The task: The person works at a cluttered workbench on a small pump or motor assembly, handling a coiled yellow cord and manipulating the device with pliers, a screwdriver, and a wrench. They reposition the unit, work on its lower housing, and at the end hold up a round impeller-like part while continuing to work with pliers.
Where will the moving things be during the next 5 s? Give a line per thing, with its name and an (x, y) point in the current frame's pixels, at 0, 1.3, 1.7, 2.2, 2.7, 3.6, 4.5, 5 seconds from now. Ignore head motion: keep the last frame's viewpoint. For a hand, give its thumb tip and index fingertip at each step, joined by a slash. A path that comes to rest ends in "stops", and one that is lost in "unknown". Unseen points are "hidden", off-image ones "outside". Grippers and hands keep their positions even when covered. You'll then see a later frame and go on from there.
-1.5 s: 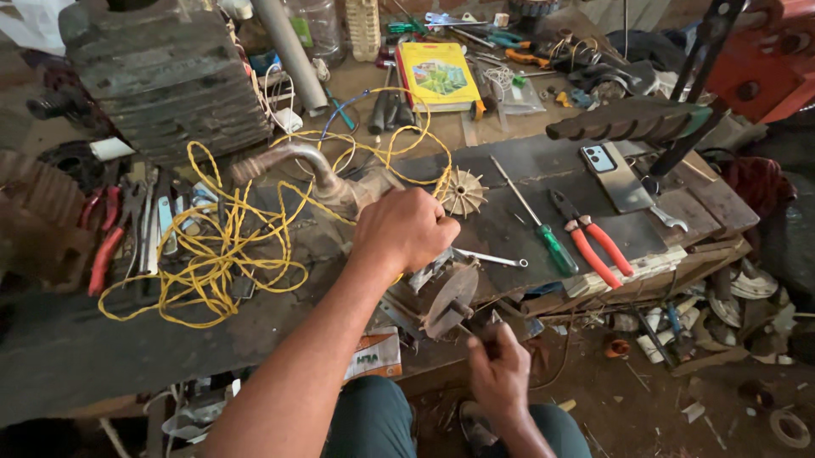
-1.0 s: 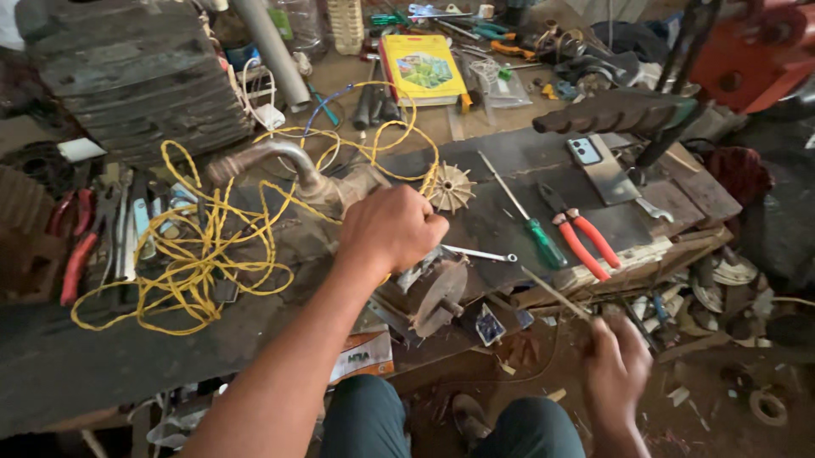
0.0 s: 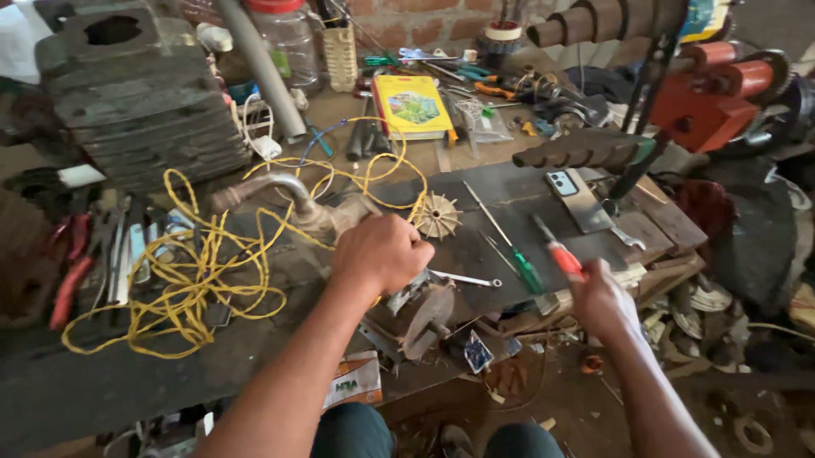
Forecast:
red-handled pliers: (562, 256) (477, 390) (492, 366) (563, 276) (559, 261) stops
small water pump motor with bent pipe: (369, 267) (375, 272) (378, 273) (370, 262) (346, 276) (360, 271) (365, 270) (369, 276)
left hand: (424, 249)/(413, 258) (429, 247)/(414, 260) (430, 245)/(416, 254) (424, 248)/(413, 257) (387, 256)/(375, 263) (387, 247)/(383, 256) (394, 248)/(386, 253) (397, 252)/(388, 255)
right hand: (571, 282)/(579, 269) (544, 401)/(526, 349) (540, 411)/(510, 358) (568, 312)/(568, 286) (394, 365)/(422, 364) (377, 344)/(396, 351) unknown

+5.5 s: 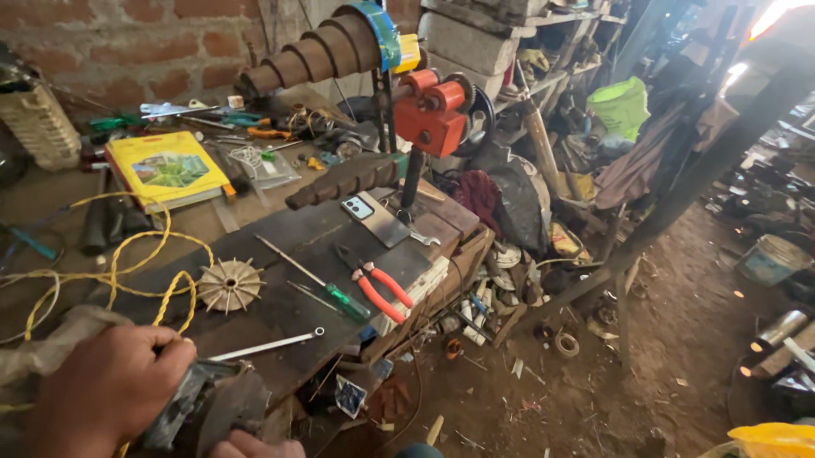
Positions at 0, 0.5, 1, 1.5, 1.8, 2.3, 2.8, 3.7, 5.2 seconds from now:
small water pump motor with bent pipe: (146, 388) (133, 393) (126, 389) (153, 379) (159, 373) (135, 397) (125, 395) (140, 388) (138, 405)
left hand: (184, 345)/(176, 352) (187, 341)/(178, 353) (190, 337)/(182, 351) (181, 360)/(180, 355) (180, 350)/(177, 357) (198, 342)/(190, 353) (195, 341)/(187, 357) (203, 313)/(187, 332) (219, 311)/(181, 323)
right hand: outside outside outside (238, 452)/(251, 439) (297, 418)/(304, 402) (339, 288)/(339, 280) (310, 303)/(302, 286) (227, 450)/(231, 333) outside/(299, 445)

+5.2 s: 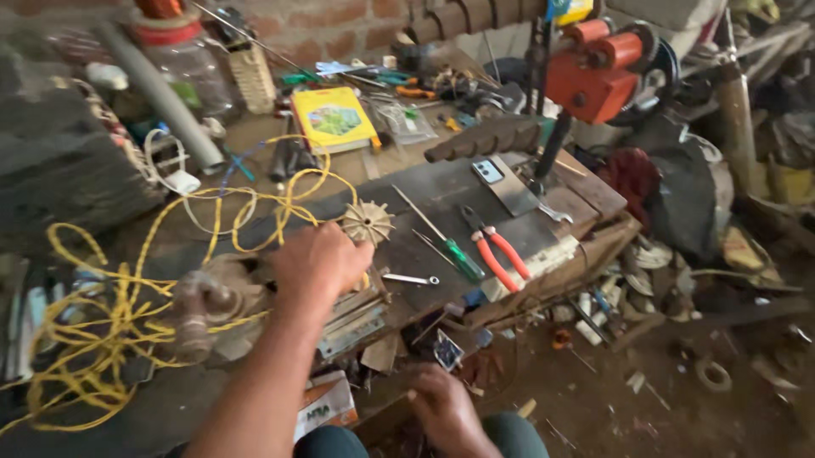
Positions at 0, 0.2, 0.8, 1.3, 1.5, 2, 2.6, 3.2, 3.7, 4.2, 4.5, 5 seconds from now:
red-handled pliers: (490, 246) (490, 246) (486, 241) (448, 374) (441, 383) (424, 404) (401, 434) (436, 379) (428, 407) (441, 405) (444, 426) (452, 420)
small water pump motor with bent pipe: (299, 303) (295, 305) (302, 302) (305, 300) (304, 302) (307, 301) (309, 301) (307, 302) (306, 302) (287, 299) stops
left hand: (363, 244)/(333, 248) (363, 246)/(333, 251) (367, 247)/(337, 251) (364, 240)/(337, 248) (361, 238)/(337, 247) (361, 236)/(340, 248) (364, 233)/(342, 247) (361, 237)/(338, 250) (361, 237)/(339, 249) (359, 255)/(338, 255) (332, 272)/(324, 255) (328, 277)/(316, 248)
right hand: (406, 394)/(407, 376) (435, 383)/(443, 357) (490, 272)/(505, 235) (453, 390)/(446, 346) (433, 435)/(411, 398) (437, 429)/(427, 400) (430, 435)/(406, 419) (441, 405)/(433, 374) (446, 416)/(437, 383) (458, 428)/(452, 384) (447, 444)/(445, 421) (451, 426)/(459, 409)

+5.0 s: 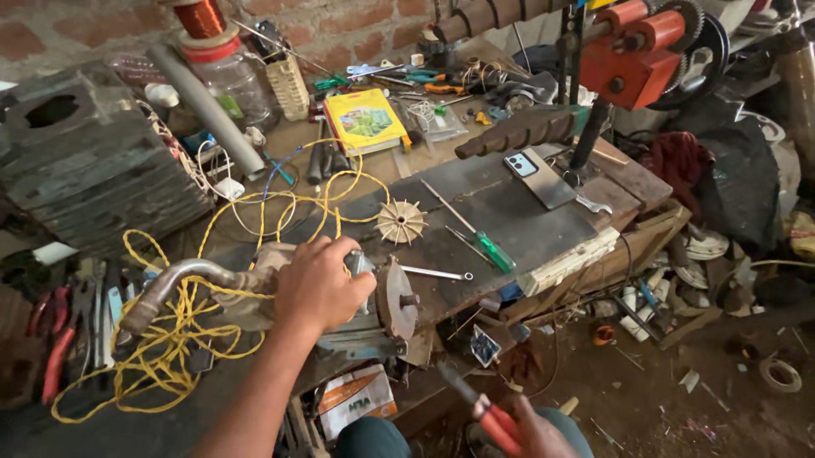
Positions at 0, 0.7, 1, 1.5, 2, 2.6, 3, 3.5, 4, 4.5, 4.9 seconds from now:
red-handled pliers: (490, 415) (469, 410) (487, 395) (514, 273) (506, 174) (524, 298) (511, 253) (528, 209) (515, 246) stops
small water pump motor with bent pipe: (325, 299) (328, 304) (332, 302) (344, 301) (344, 304) (344, 303) (343, 305) (342, 303) (339, 301) (334, 300) (326, 300)
left hand: (364, 275)/(353, 248) (346, 320)/(360, 280) (365, 292)/(365, 263) (418, 307)/(396, 289) (409, 307)/(401, 305) (413, 305)/(403, 296) (414, 310)/(403, 302) (404, 302)/(397, 298) (378, 276)/(376, 282) (367, 260)/(366, 268) (360, 258)/(362, 266)
right hand: (489, 420)/(497, 404) (465, 419)/(478, 408) (481, 415)/(476, 380) (541, 290)/(499, 266) (538, 221)/(505, 188) (551, 281)/(500, 270) (540, 265)/(486, 247) (545, 231)/(528, 199) (456, 327)/(459, 254) (387, 390)/(397, 305) (381, 388)/(390, 304)

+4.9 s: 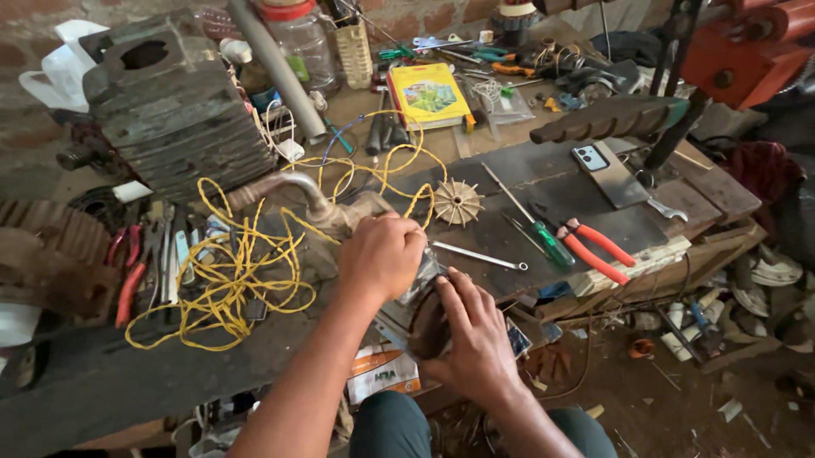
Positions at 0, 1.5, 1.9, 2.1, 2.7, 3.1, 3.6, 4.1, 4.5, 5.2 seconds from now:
red-handled pliers: (585, 243) (609, 294) (483, 408) (477, 419) outside outside (447, 414) (504, 410) (447, 411) (496, 420)
left hand: (420, 232)/(419, 240) (441, 238)/(416, 244) (423, 238)/(412, 244) (425, 229)/(401, 233) (427, 219)/(400, 224) (429, 216)/(400, 221) (427, 213)/(398, 214) (440, 221)/(411, 232) (441, 236)/(407, 233) (452, 243)/(445, 230)
right hand: (424, 362)/(444, 282) (583, 320)/(607, 300) (462, 430)/(484, 406) (457, 427)/(477, 406) (420, 450)/(409, 457) (412, 433)/(405, 431) (429, 451)/(437, 406) (473, 440)/(478, 395) (422, 434)/(428, 401) (475, 446)/(483, 409)

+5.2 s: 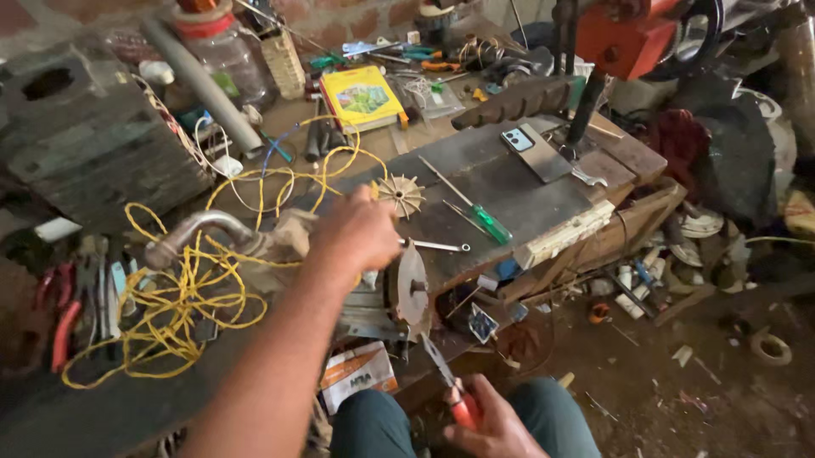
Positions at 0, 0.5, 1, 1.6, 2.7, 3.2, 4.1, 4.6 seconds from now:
red-handled pliers: (456, 396) (465, 367) (454, 368) (427, 379) (425, 383) (422, 395) (463, 392) (434, 391)
left hand: (393, 234)/(387, 223) (416, 248)/(398, 247) (403, 253)/(397, 242) (405, 244)/(401, 242) (423, 242)/(409, 240) (414, 251)/(404, 246) (411, 256)/(404, 243) (420, 236)/(403, 236)
right hand: (444, 427)/(448, 390) (453, 390)/(465, 370) (435, 384)/(450, 364) (409, 387)/(420, 361) (402, 402)/(415, 368) (408, 445)/(411, 413) (439, 406)/(443, 383) (420, 394)/(422, 375)

